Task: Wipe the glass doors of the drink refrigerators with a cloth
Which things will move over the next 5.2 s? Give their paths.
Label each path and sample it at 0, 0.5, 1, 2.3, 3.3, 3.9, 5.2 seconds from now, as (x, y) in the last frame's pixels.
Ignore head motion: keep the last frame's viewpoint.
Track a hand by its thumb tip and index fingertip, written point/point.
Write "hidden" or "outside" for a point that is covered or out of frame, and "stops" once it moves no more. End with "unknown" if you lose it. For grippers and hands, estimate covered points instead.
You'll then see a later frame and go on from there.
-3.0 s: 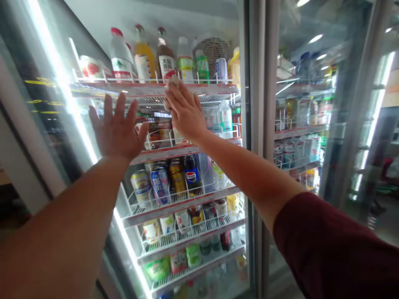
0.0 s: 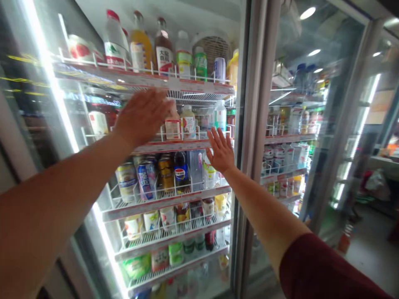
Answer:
small pale patterned cloth: (160, 101) (139, 110) (164, 164) (183, 154) (143, 120) (177, 166) (152, 152)
left hand: (168, 121)/(174, 110) (153, 137)/(162, 123) (153, 167)/(169, 156) (179, 153)/(194, 148) (160, 150)/(168, 136) (172, 172)/(181, 166) (152, 168)/(165, 161)
right hand: (207, 147)/(206, 132) (209, 146)/(207, 132) (210, 146)/(207, 132) (216, 144)/(216, 127) stops

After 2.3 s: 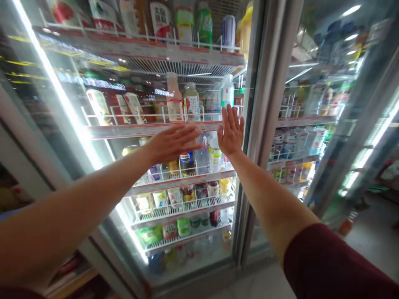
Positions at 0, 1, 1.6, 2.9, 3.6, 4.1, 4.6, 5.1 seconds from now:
small pale patterned cloth: (186, 136) (140, 98) (179, 149) (153, 134) (147, 142) (139, 98) (153, 93) (173, 113)
left hand: (181, 135)/(197, 131) (160, 132)/(168, 116) (174, 155)/(184, 150) (154, 151)/(166, 144) (143, 154)/(157, 146) (157, 128)/(159, 110) (175, 124)/(178, 106) (185, 138)/(190, 124)

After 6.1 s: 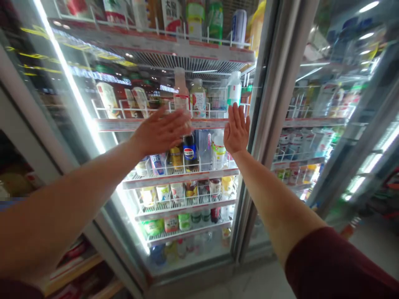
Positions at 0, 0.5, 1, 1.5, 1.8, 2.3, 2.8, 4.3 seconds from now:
small pale patterned cloth: (180, 123) (155, 105) (144, 93) (192, 130) (176, 104) (180, 147) (156, 149) (197, 147)
left hand: (181, 141)/(191, 130) (168, 135)/(173, 120) (168, 129)/(172, 110) (193, 145)/(201, 133) (188, 135)/(194, 120) (172, 156)/(186, 149) (152, 160)/(167, 153) (196, 138)/(198, 127)
right hand: (229, 125)/(229, 107) (221, 125)/(228, 107) (228, 125)/(228, 106) (227, 124)/(227, 106) (227, 125)/(227, 106) (227, 125)/(227, 106) (227, 125)/(227, 106) (203, 144)/(207, 120)

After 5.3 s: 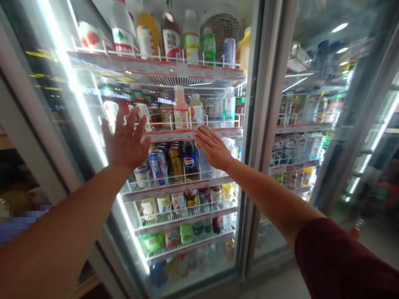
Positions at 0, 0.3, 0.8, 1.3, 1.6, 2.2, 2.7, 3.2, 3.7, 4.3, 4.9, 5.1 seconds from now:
small pale patterned cloth: (201, 136) (204, 133) (208, 129) (205, 130) (207, 124) (193, 126) (183, 112) (170, 135) (200, 117) (210, 138) (213, 110) (186, 131)
right hand: (207, 141)/(193, 130) (209, 138)/(198, 123) (211, 139)/(199, 125) (209, 138)/(197, 125) (208, 137)/(196, 121) (198, 137)/(183, 126) (186, 125)/(173, 112) (180, 135)/(162, 129) (204, 130)/(189, 117) (215, 141)/(202, 132) (212, 122)/(203, 105) (193, 133)/(177, 123)

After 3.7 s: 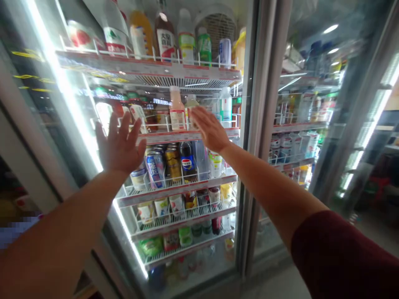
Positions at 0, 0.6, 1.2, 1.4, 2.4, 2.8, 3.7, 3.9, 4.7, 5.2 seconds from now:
small pale patterned cloth: (196, 117) (208, 138) (210, 110) (183, 132) (161, 127) (182, 140) (159, 125) (179, 110) (222, 130) (203, 128)
right hand: (201, 130)/(186, 118) (212, 141)/(200, 132) (209, 123)/(200, 105) (190, 134)/(173, 124) (171, 134)/(153, 126) (187, 146)/(171, 137) (170, 130)/(152, 122) (182, 126)/(168, 113) (223, 136)/(217, 121) (206, 134)/(195, 122)

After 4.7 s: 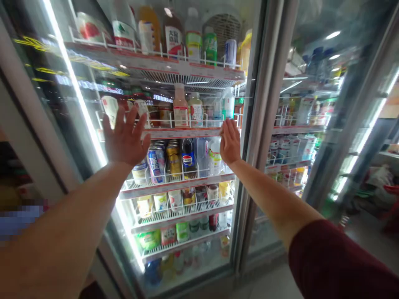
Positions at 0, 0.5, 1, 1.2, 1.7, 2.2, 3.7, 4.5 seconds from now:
small pale patterned cloth: (224, 129) (206, 126) (181, 98) (165, 107) (168, 139) (178, 139) (191, 120) (213, 138)
right hand: (225, 135)/(220, 120) (209, 132)/(198, 120) (185, 114)/(173, 95) (173, 115)/(158, 99) (175, 141)/(159, 136) (184, 148)/(169, 143) (198, 128)/(183, 117) (218, 140)/(207, 132)

